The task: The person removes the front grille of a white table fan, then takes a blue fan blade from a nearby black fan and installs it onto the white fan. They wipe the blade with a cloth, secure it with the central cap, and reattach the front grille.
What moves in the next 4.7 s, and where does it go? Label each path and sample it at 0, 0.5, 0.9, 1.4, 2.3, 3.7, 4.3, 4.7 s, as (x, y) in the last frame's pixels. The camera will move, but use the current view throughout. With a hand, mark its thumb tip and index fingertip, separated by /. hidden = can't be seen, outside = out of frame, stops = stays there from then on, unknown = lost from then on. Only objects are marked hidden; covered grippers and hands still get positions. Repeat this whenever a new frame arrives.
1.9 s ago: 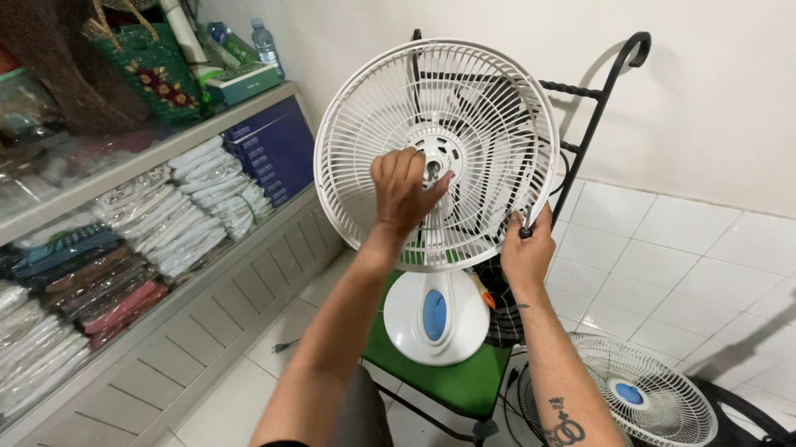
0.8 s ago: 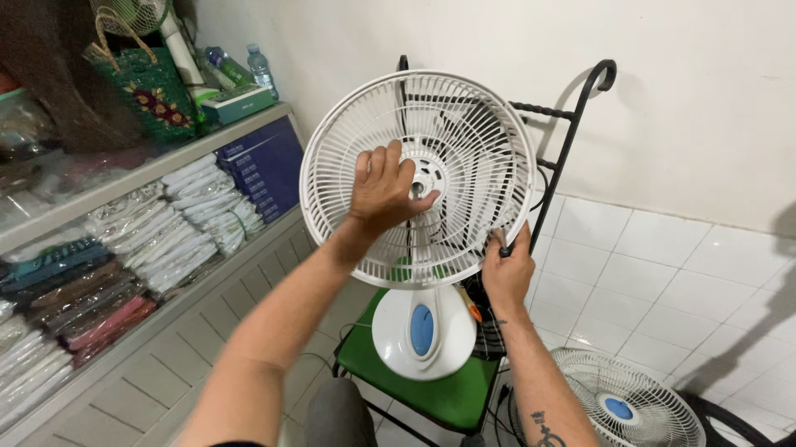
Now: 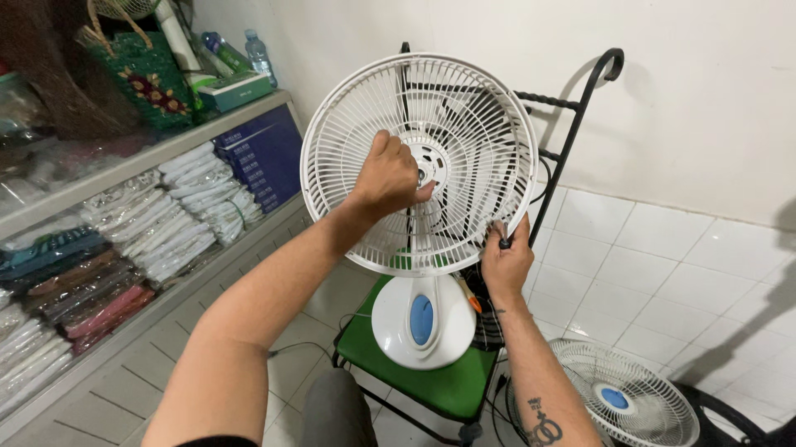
blue three-wing fan blade: hidden hidden outside outside outside (698, 354) (566, 316) (518, 319)
black-handled screwdriver: (504, 240) (545, 263) (541, 321) (549, 366) outside (577, 348) (517, 348) (481, 353)
small white blade cap: hidden hidden outside outside outside (705, 355) (572, 316) (520, 319)
left hand: (431, 186)/(399, 172) (437, 230)/(418, 222) (544, 328)/(541, 324) (539, 345)/(546, 352) (704, 436)/(701, 437) (601, 356)/(589, 349) (532, 353)/(535, 361) (489, 360)/(491, 369)
right hand: (498, 227)/(523, 200) (531, 246)/(563, 228) (546, 329)/(569, 306) (588, 361)/(589, 352) outside (720, 423)/(719, 419) (607, 363)/(633, 354) (523, 342)/(522, 322)

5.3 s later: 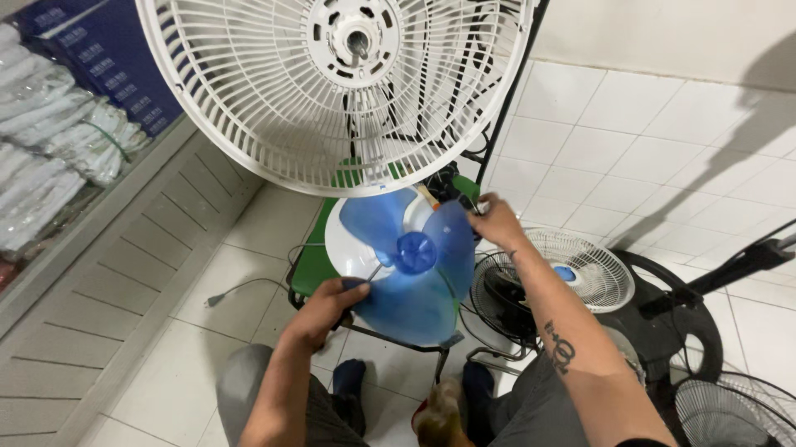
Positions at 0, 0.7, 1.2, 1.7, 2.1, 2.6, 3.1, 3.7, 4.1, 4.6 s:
blue three-wing fan blade: (415, 253) (412, 253) (417, 254) (498, 234) (584, 229) (733, 148) (663, 134) (710, 162) (767, 183) (697, 182)
black plaid cloth: (448, 186) (483, 191) (528, 175) (529, 198) (580, 244) (696, 216) (666, 179) (715, 192) (784, 206) (739, 192)
black-handled screwdriver: (358, 282) (358, 280) (362, 279) (421, 247) (445, 239) (533, 233) (514, 245) (489, 244) (473, 244) (493, 180)
left hand: (365, 287)/(371, 296) (366, 286)/(372, 295) (371, 287)/(376, 296) (432, 256)/(436, 260) (482, 213)/(474, 230) (561, 178)/(578, 189) (547, 195)/(548, 201) (571, 284)/(572, 208) (493, 249)/(495, 248) (519, 182)/(506, 181)
right hand: (468, 215)/(483, 203) (502, 192)/(496, 173) (569, 150)/(559, 142) (538, 207)/(532, 185) (601, 196)/(603, 186) (627, 210)/(642, 194) (588, 181)/(599, 150) (766, 169)/(744, 149) outside/(774, 189) (780, 177)/(755, 175)

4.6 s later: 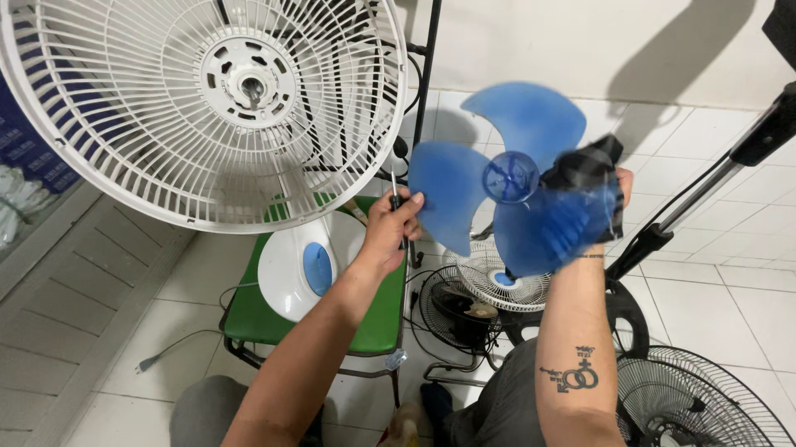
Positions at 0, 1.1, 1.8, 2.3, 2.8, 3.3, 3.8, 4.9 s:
blue three-wing fan blade: (510, 178) (516, 155) (512, 182) (500, 194) (455, 223) (511, 184) (510, 177) (505, 168)
black plaid cloth: (587, 180) (498, 222) (568, 217) (588, 219) (562, 202) (522, 240) (535, 213) (548, 198)
black-handled screwdriver: (396, 199) (435, 200) (418, 174) (399, 190) (425, 184) (400, 172) (422, 179) (415, 170)
left hand: (418, 197)/(408, 198) (457, 192)/(451, 196) (447, 181)/(440, 184) (422, 193)/(414, 196) (437, 200)/(435, 197) (445, 198)/(400, 157) (449, 180)/(447, 184) (441, 167)/(439, 172)
right hand: (618, 164)/(599, 164) (555, 180)/(547, 181) (544, 183)/(545, 184) (666, 184)/(648, 192) (498, 177)/(510, 176) (594, 172)/(576, 186) (538, 186)/(536, 190) (575, 172)/(579, 176)

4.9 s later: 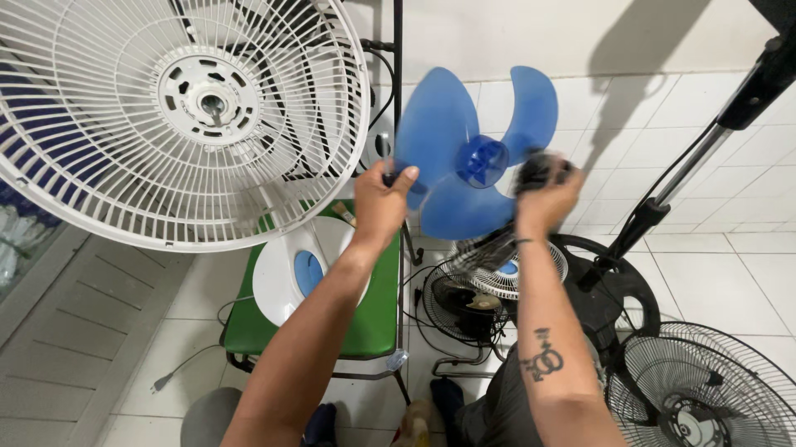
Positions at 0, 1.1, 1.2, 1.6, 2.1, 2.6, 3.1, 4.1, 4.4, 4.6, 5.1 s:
blue three-wing fan blade: (480, 161) (472, 135) (474, 132) (489, 158) (467, 169) (455, 181) (446, 174) (443, 185) (439, 189) (442, 192) (449, 193)
black plaid cloth: (532, 186) (540, 210) (543, 217) (572, 221) (567, 204) (587, 223) (598, 214) (503, 223) (578, 221) (577, 204) (505, 250)
black-handled screwdriver: (389, 174) (370, 165) (370, 167) (380, 173) (377, 180) (361, 186) (336, 187) (340, 210) stops
left hand: (415, 168)/(415, 173) (393, 156)/(394, 158) (395, 157)/(396, 158) (405, 165)/(406, 169) (406, 174)/(406, 178) (386, 181)/(381, 188) (365, 182)/(364, 191) (363, 200)/(363, 205) (357, 204)/(358, 207) (361, 204)/(362, 206) (368, 203)/(367, 210)
right hand: (556, 157)/(562, 160) (585, 170)/(555, 169) (599, 170)/(555, 170) (635, 175)/(619, 168) (503, 175)/(514, 160) (630, 179)/(625, 180) (651, 171)/(630, 164) (519, 178)/(528, 168) (614, 176)/(624, 173) (597, 170)/(593, 170) (498, 216)/(498, 198)

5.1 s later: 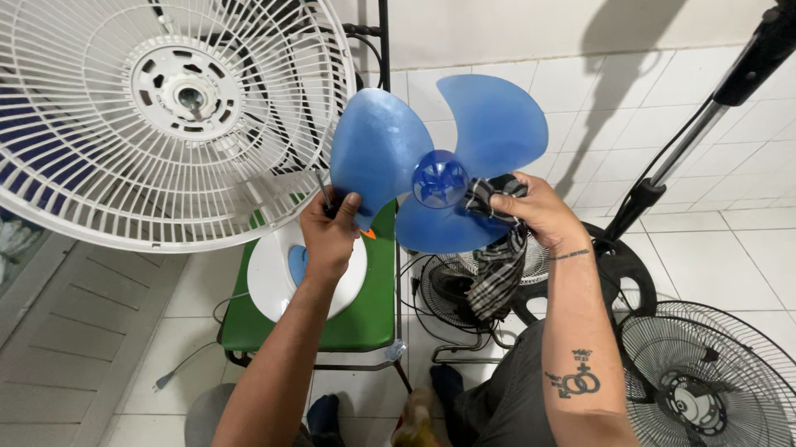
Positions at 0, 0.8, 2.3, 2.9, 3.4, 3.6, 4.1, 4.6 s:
blue three-wing fan blade: (439, 180) (437, 167) (443, 203) (383, 245) (348, 245) stops
black plaid cloth: (498, 236) (466, 219) (531, 208) (449, 217) (374, 277) (386, 291) (380, 274) (415, 262)
black-handled screwdriver: (328, 205) (342, 195) (347, 264) (329, 277) (302, 286) (303, 283) stops
left hand: (357, 193)/(356, 200) (368, 185)/(364, 187) (348, 224)/(355, 214) (333, 252)/(342, 256) (309, 266)/(319, 264) (309, 263)/(319, 265) (316, 265)/(326, 270) (316, 265)/(325, 268)
right hand: (490, 202)/(489, 184) (461, 177)/(469, 167) (526, 177)/(535, 166) (446, 203)/(452, 193) (372, 317)/(351, 295) (391, 343)/(367, 329) (379, 301)/(365, 273) (413, 269)/(412, 245)

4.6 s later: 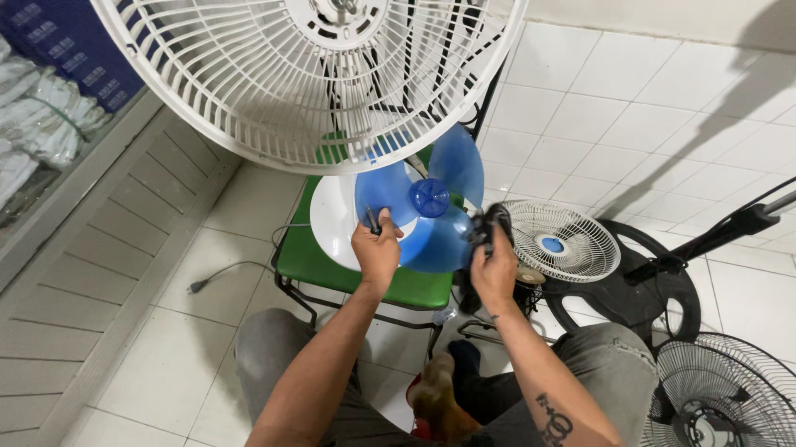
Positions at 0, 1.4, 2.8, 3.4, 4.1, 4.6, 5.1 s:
blue three-wing fan blade: (428, 199) (419, 238) (421, 265) (418, 260) (429, 259) (422, 257) (436, 257)
black plaid cloth: (488, 236) (473, 241) (440, 191) (423, 216) (405, 204) (423, 210) (498, 202)
black-handled screwdriver: (374, 225) (353, 214) (363, 219) (357, 221) (354, 221) stops
left hand: (386, 211)/(393, 216) (373, 215)/(372, 228) (382, 222)/(379, 234) (374, 208)/(369, 234) (367, 205)/(373, 231) (367, 207)/(369, 237) (366, 206)/(375, 232)
right hand: (483, 242)/(490, 218) (471, 262)/(468, 240) (405, 231)/(390, 195) (409, 239)/(397, 216) (387, 221)/(384, 193) (416, 224)/(413, 214) (525, 198)/(521, 191)

